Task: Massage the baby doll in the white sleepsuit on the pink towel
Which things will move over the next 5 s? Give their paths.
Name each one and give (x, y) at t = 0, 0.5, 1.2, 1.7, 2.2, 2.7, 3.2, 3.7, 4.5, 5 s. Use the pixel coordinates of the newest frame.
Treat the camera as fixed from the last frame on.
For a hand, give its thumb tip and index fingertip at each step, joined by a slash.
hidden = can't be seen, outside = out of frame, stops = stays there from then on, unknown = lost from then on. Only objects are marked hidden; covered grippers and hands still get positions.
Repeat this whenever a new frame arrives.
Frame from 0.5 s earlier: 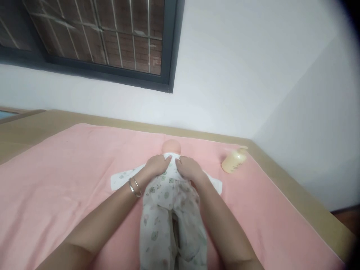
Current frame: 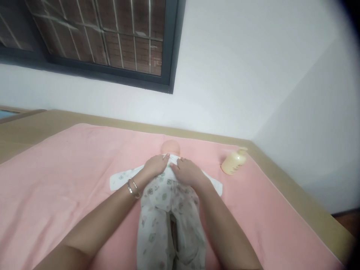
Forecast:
left hand: (169, 153)/(166, 163) (171, 164)/(167, 166) (170, 153)/(163, 162) (169, 154)/(164, 162) (170, 154)/(163, 163) (170, 154)/(164, 163) (168, 154)/(163, 162) (171, 163)/(163, 165) (170, 157)/(166, 162) (171, 160)/(165, 162)
right hand: (172, 162)/(176, 165) (178, 156)/(180, 163) (176, 155)/(179, 162) (176, 155)/(179, 162) (177, 155)/(180, 161) (177, 155)/(179, 162) (174, 161)/(181, 163) (178, 159)/(183, 165) (175, 158)/(179, 165) (175, 158)/(179, 164)

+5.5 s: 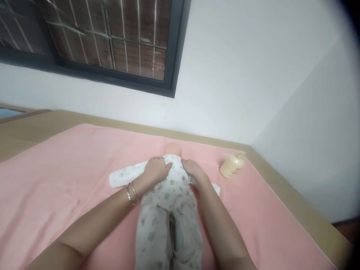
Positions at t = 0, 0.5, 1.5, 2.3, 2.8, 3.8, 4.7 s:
baby doll in white sleepsuit: (170, 193) (171, 193) (169, 191) (169, 190) (166, 191) (162, 195) (165, 191)
left hand: (171, 162)/(165, 164) (175, 167)/(166, 164) (173, 157)/(166, 164) (171, 155)/(165, 162) (181, 202)/(180, 177) (179, 203)/(184, 185) (178, 202)/(180, 194)
right hand: (181, 158)/(182, 166) (181, 156)/(181, 166) (178, 157)/(180, 167) (179, 156)/(180, 166) (177, 169)/(172, 156) (165, 176)/(158, 163) (166, 173)/(159, 162)

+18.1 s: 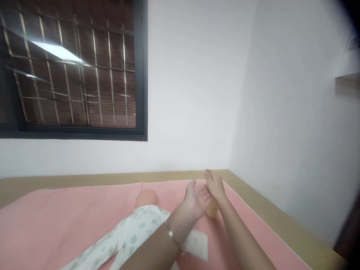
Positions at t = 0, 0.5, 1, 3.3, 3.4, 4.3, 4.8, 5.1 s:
baby doll in white sleepsuit: (141, 240) (141, 240) (141, 240) (142, 256) (145, 254) (146, 254) (146, 261) (149, 264)
left hand: (196, 179)/(207, 181) (129, 217)/(136, 204) (122, 213)/(137, 199) (143, 250)/(132, 227) (146, 257)/(148, 233) outside outside outside
right hand: (208, 173)/(205, 170) outside/(65, 268) outside/(58, 262) outside/(103, 247) (137, 237)/(129, 219) (124, 257)/(115, 261) (125, 251)/(115, 254) (139, 237)/(135, 223)

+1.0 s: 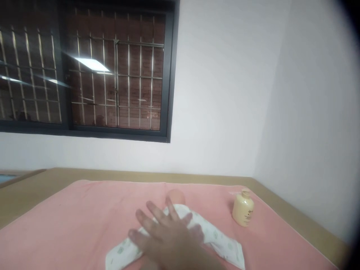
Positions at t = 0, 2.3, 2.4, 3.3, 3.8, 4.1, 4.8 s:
baby doll in white sleepsuit: (177, 241) (181, 247) (182, 247) (179, 249) (180, 255) (183, 258) (182, 255)
left hand: (167, 202)/(175, 192) (187, 240)/(178, 216) (189, 248)/(191, 225) outside outside outside outside
right hand: (143, 261)/(129, 233) (171, 261)/(158, 229) (182, 226)/(173, 209) (165, 245)/(156, 247) (165, 240)/(155, 241) (176, 230)/(170, 216) (169, 240)/(160, 234)

